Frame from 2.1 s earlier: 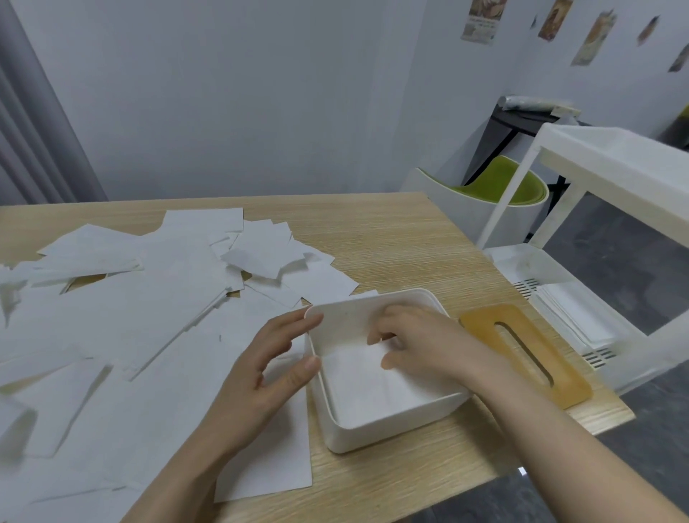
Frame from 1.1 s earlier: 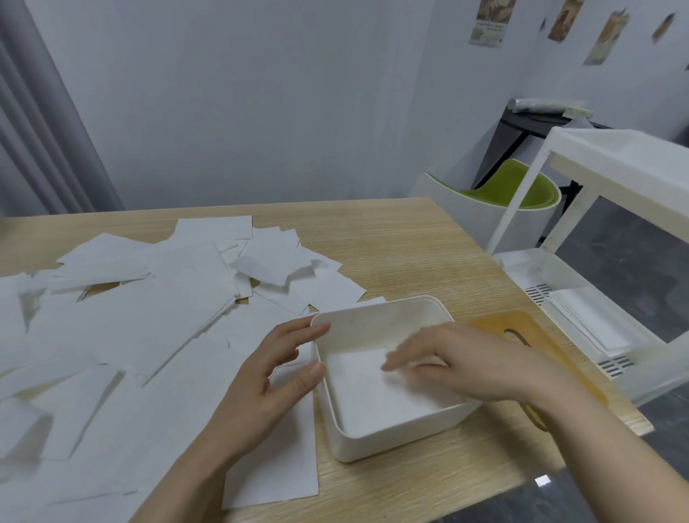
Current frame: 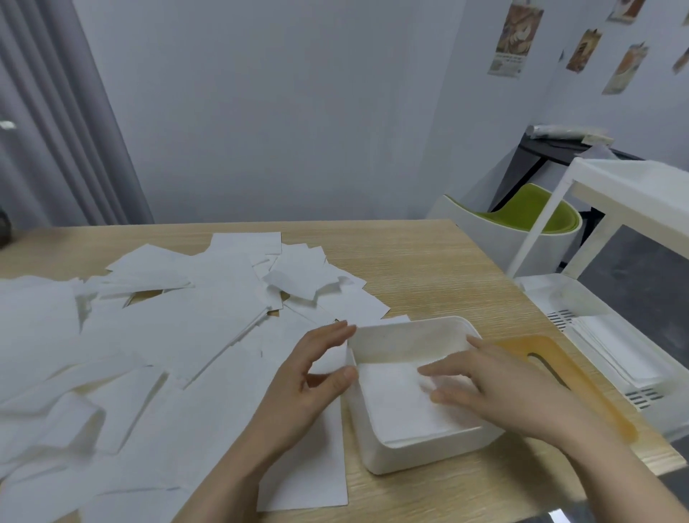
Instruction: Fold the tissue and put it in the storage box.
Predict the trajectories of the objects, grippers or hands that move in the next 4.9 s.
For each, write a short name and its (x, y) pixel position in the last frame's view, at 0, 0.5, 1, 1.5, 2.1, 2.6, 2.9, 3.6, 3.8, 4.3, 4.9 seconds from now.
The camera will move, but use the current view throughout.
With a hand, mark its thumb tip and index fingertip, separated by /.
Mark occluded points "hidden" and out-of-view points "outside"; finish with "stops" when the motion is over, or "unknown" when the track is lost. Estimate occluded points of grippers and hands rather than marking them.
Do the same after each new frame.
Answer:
white folded tissue: (242, 394) (242, 394) (240, 400) (237, 409) (236, 415) (181, 402) (184, 400) (184, 398) (182, 398) stops
white folded tissue: hidden hidden (199, 321) (199, 321) (199, 321) (199, 321) (199, 321) (195, 324) (203, 313) (239, 386) (267, 360)
left hand: (355, 367)/(356, 327) (216, 381)/(225, 344) (205, 412)/(213, 377) (192, 409)/(207, 374) (182, 396)/(197, 359) (126, 395)/(128, 360) (128, 394)/(116, 353) (127, 395)/(124, 359) (124, 395)/(118, 359) stops
right hand: (424, 383)/(408, 360) (263, 416)/(251, 370) (215, 430)/(250, 358) (238, 398)/(223, 372) (244, 409)/(231, 379) (227, 327)/(203, 299) (197, 334)/(180, 298) (209, 309)/(197, 302) (230, 280)/(222, 283) (267, 366)/(264, 371) (294, 355)/(288, 354)

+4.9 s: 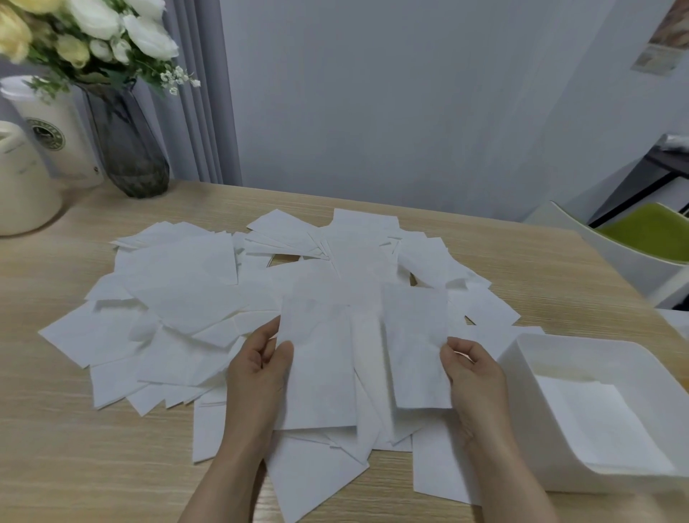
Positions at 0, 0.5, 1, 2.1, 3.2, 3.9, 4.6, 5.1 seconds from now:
white folded tissue: (418, 345) (359, 363) (327, 362) hidden hidden hidden hidden hidden
white folded tissue: (371, 372) hidden hidden (391, 360) (397, 371) (399, 347) (329, 362) (328, 361)
left hand: (289, 345)/(290, 318) (287, 341)/(293, 318) (283, 337)/(293, 315) (299, 345)/(303, 324) stops
right hand: (443, 346)/(439, 344) (388, 359)/(385, 342) (365, 354)/(366, 333) (387, 377)/(401, 373) (424, 359)/(419, 351) (428, 339)/(422, 347) (361, 354)/(355, 361) (360, 353)/(353, 361)

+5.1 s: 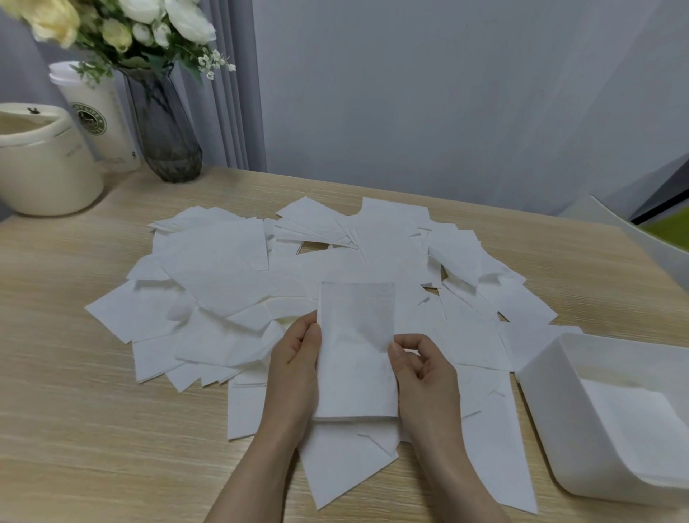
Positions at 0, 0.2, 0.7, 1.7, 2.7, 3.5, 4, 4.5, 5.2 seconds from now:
white folded tissue: (356, 350) (355, 351) (360, 349) (365, 326) (584, 362) (608, 416) (597, 422) (601, 426) (645, 430)
left hand: (316, 324)/(334, 310) (314, 319)/(336, 307) (330, 327)/(342, 305) (338, 322)/(318, 294) (562, 344)/(576, 347) (612, 376)/(593, 400) (609, 384)/(581, 348) (628, 390)/(609, 383) (509, 346)/(508, 319)
right hand: (391, 344)/(384, 351) (390, 346)/(384, 352) (393, 347)/(398, 319) (405, 377)/(432, 334) outside outside outside outside (627, 410)/(600, 379)

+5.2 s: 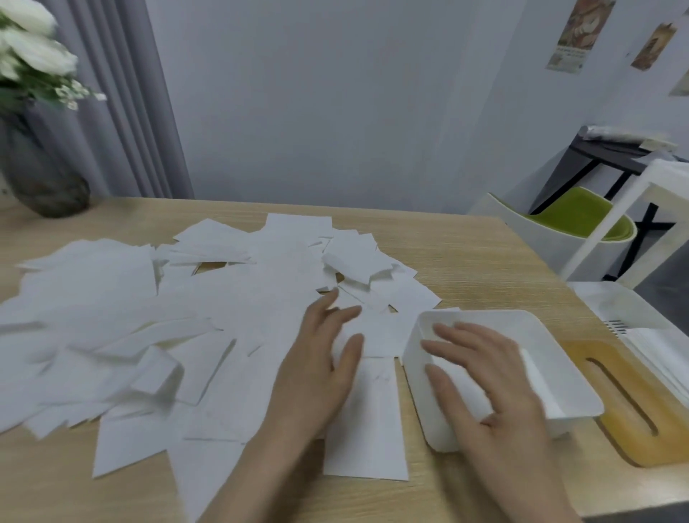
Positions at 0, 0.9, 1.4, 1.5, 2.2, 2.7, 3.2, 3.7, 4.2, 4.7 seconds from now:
white folded tissue: (285, 350) (307, 368) (310, 367) (310, 367) (322, 360) (302, 361) (273, 358) (264, 360) (264, 361) (259, 359)
white folded tissue: hidden hidden hidden hidden hidden (339, 324) (339, 324) (339, 324) (330, 319) (311, 351)
left hand: (363, 332)/(366, 308) (276, 377)/(280, 357) (273, 373)/(279, 355) (272, 373)/(280, 356) (266, 356)/(282, 341) (272, 344)/(274, 332) (240, 346)/(257, 343) (230, 349)/(246, 339) (229, 349)/(246, 339) (224, 350)/(241, 335)
right hand: (431, 368)/(418, 347) (323, 359)/(327, 341) (331, 351)/(329, 363) (330, 350)/(337, 367) (352, 361)/(339, 360) (327, 369)/(317, 362) (321, 364)/(318, 350) (330, 355)/(360, 321) (350, 350)/(346, 344) (318, 367)/(353, 326)

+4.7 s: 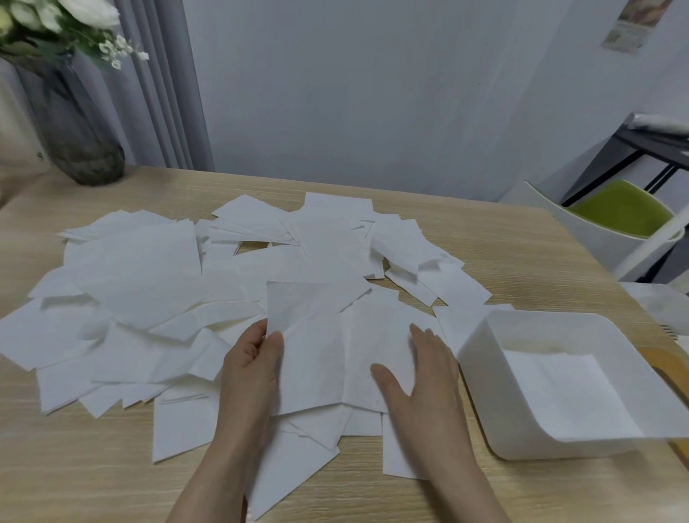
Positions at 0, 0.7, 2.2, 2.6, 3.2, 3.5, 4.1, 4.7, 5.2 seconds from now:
white folded tissue: (307, 346) (309, 347) (314, 347) (311, 347) (312, 347) (293, 343) stops
white folded tissue: (382, 347) (381, 349) (311, 347) (308, 346) (308, 347) hidden hidden hidden hidden
white folded tissue: hidden hidden (370, 323) (370, 323) (370, 323) (370, 323) (370, 323) (358, 372) (375, 377)
left hand: (278, 336)/(296, 322) (280, 336)/(301, 324) (280, 323)/(296, 320) (277, 326)/(294, 320) (280, 333)/(297, 326) (259, 331)/(278, 319) stops
right hand: (376, 361)/(411, 319) (394, 360)/(420, 308) (332, 357)/(336, 371) (329, 357)/(335, 371) (329, 357)/(333, 367) (382, 346)/(387, 333) (387, 355)/(398, 320) (382, 341)/(382, 344) (412, 338)/(421, 355)

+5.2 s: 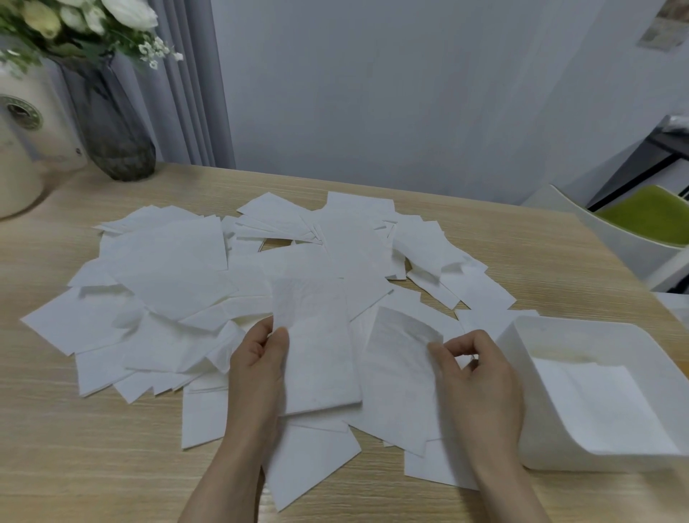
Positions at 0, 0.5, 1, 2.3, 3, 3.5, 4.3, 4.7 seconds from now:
white folded tissue: (315, 344) (316, 345) (317, 345) (334, 352) (332, 351) (318, 334) (373, 317) (529, 324)
white folded tissue: (398, 377) (400, 379) (398, 377) (335, 353) (331, 351) hidden hidden hidden
left hand: (283, 331)/(298, 318) (285, 330)/(301, 319) (285, 330)/(303, 319) (293, 324)/(315, 319) (295, 324)/(318, 324) (286, 320)/(297, 309) (319, 307)/(322, 294) (452, 317)/(455, 293)
right hand: (436, 341)/(445, 358) (432, 338)/(445, 349) (420, 340)/(433, 335) (367, 328)/(359, 334) (363, 326)/(352, 333) (375, 339)/(383, 319) (427, 346)/(409, 326) (593, 337)/(584, 321)

